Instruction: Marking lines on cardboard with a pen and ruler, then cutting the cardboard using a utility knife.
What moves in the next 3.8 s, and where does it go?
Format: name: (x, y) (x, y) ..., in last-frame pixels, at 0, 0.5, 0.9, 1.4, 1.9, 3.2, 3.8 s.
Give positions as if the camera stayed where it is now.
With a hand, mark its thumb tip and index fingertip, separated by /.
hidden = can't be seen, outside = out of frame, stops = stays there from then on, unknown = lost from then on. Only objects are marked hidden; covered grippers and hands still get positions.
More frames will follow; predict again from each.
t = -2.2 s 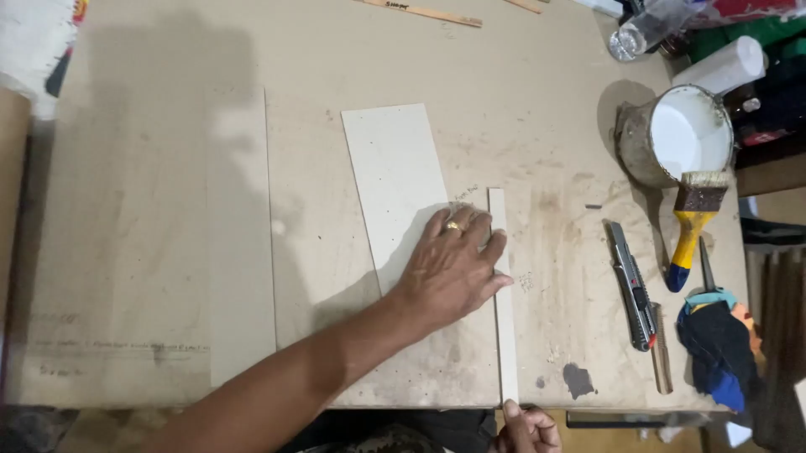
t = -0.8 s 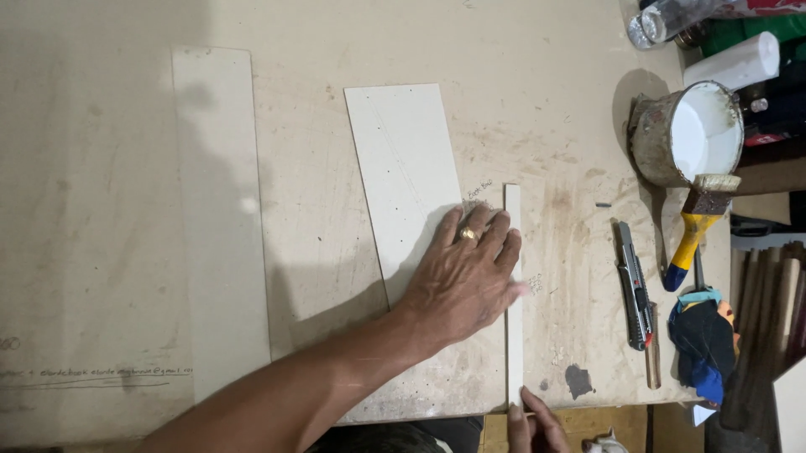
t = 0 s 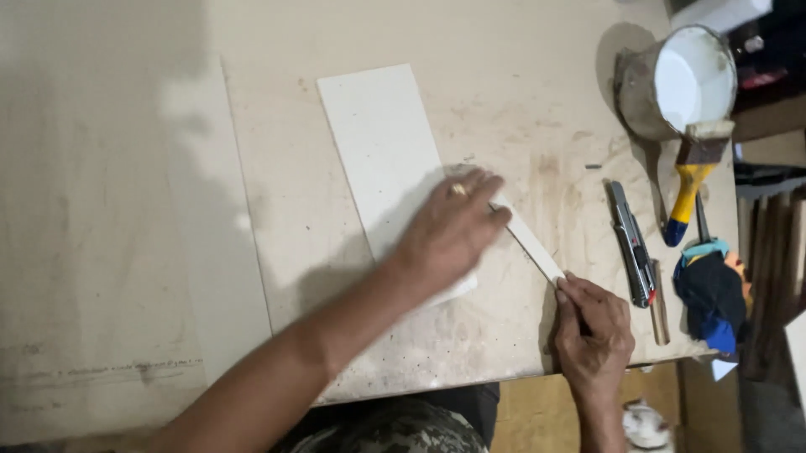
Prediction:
left hand: (495, 233)/(496, 223) (466, 169)/(462, 190) (465, 167)/(464, 184) (463, 168)/(453, 186) (469, 176)/(452, 189) (555, 256)/(491, 204) (557, 267)/(485, 193)
right hand: (563, 294)/(562, 281) (567, 303)/(567, 287) (562, 303)/(565, 286) (562, 301)/(564, 287) (561, 300)/(565, 287) (590, 340)/(601, 327) (593, 337)/(601, 327)

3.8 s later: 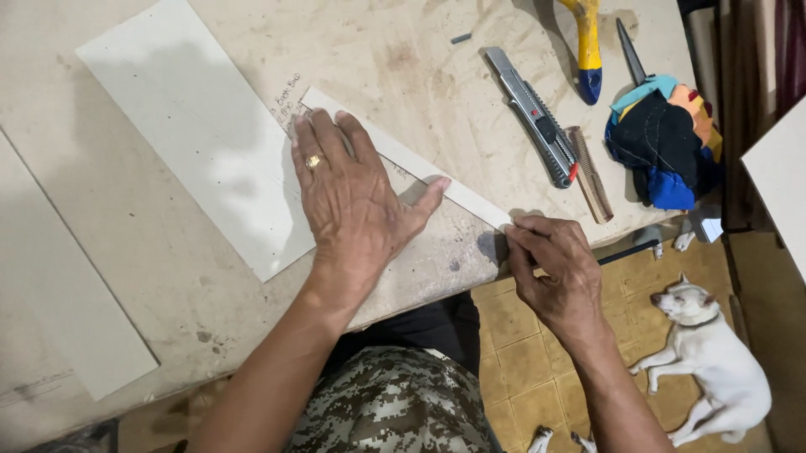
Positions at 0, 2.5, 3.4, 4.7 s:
narrow plain cardboard strip: (407, 160) (350, 127) (409, 142) (419, 160)
grey and black pen: hidden hidden (365, 28) (574, 181)
left hand: (444, 175)/(341, 117) (468, 195)/(348, 123) (477, 205)/(355, 121) (474, 212)/(349, 119)

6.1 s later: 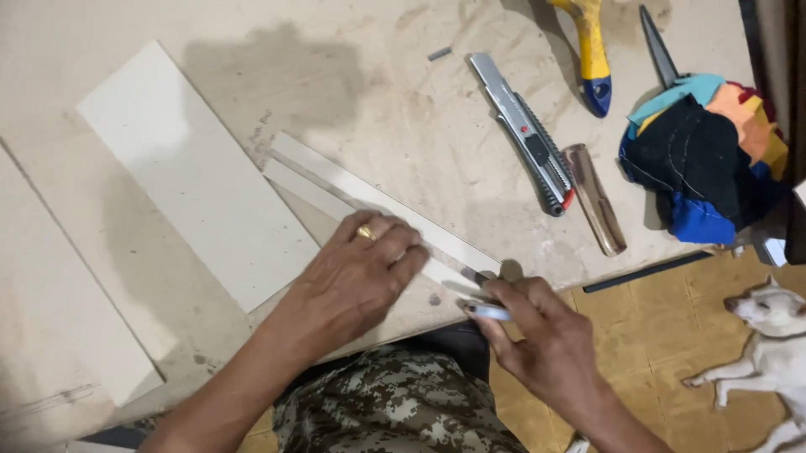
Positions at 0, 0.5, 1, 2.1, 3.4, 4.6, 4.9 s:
narrow plain cardboard strip: (378, 237) (463, 206) (373, 51) (359, 41) stops
narrow cardboard strip with pen line: (384, 205) (384, 205) (384, 205) (282, 249) (201, 279) (227, 252) (232, 251)
wide cardboard rectangle with small holes: (198, 176) (198, 176) (198, 176) (198, 176) (198, 176) (266, 232) (262, 237)
medium-width cardboard straightedge: (50, 271) (50, 271) (50, 271) (50, 271) (61, 274) (360, 151) (397, 199)
grey and black pen: (482, 310) (618, 312) (468, 134) (454, 167) stops
silver and black utility knife: (524, 133) (524, 133) (524, 133) (524, 133) (522, 76) (459, 367) (486, 339)
left hand: (398, 272)/(418, 260) (391, 278)/(387, 270) (325, 270)/(337, 220) (353, 437)/(370, 446) (121, 341)/(30, 334) (287, 389)/(233, 309) (290, 366)/(226, 307)
right hand: (487, 313)/(489, 285) (575, 308)/(569, 293) (462, 148)/(470, 113) (363, 320)/(360, 285) (540, 108)/(556, 63) (428, 340)/(444, 297) (449, 323)/(479, 295)

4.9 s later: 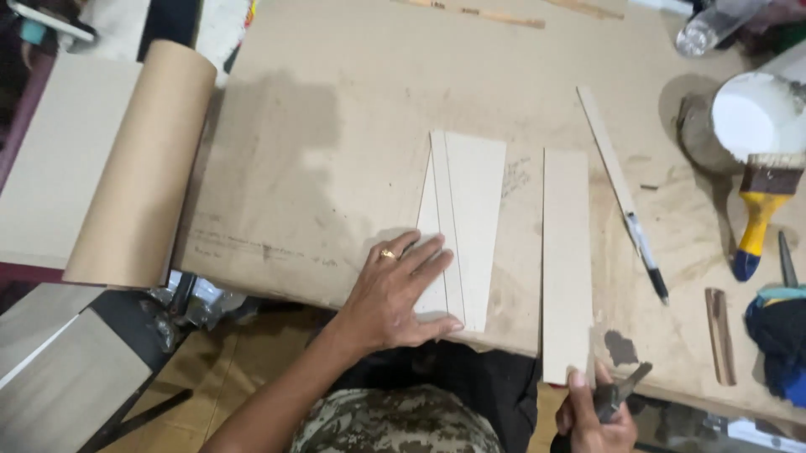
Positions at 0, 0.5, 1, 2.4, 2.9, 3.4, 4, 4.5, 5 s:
medium-width cardboard straightedge: (567, 262) (566, 264) (567, 261) (553, 256) (467, 255) (436, 246) stops
silver and black utility knife: (613, 396) (614, 391) (615, 387) (601, 402) (526, 382) (497, 365) (497, 367) stops
left hand: (457, 329)/(448, 258) (467, 327)/(457, 258) (470, 331)/(453, 269) (438, 317)/(432, 262) (421, 217)/(424, 184) (436, 161)/(428, 122) (436, 167)/(428, 129) stops
right hand: (576, 372)/(594, 368) (573, 373)/(588, 360) (575, 367)/(583, 352) (562, 385)/(568, 381) (488, 378)/(488, 373) (458, 365)/(470, 358) (454, 369)/(456, 364) (456, 373)/(452, 364) (454, 374)/(450, 371)

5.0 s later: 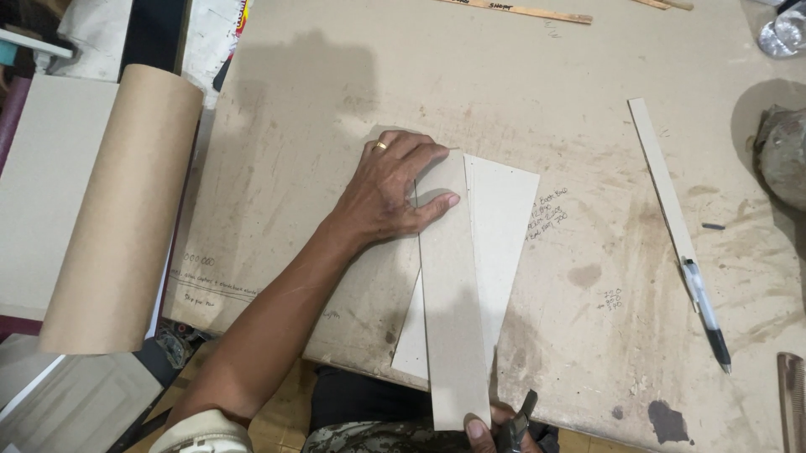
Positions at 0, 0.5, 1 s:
medium-width cardboard straightedge: (453, 287) (453, 287) (448, 271)

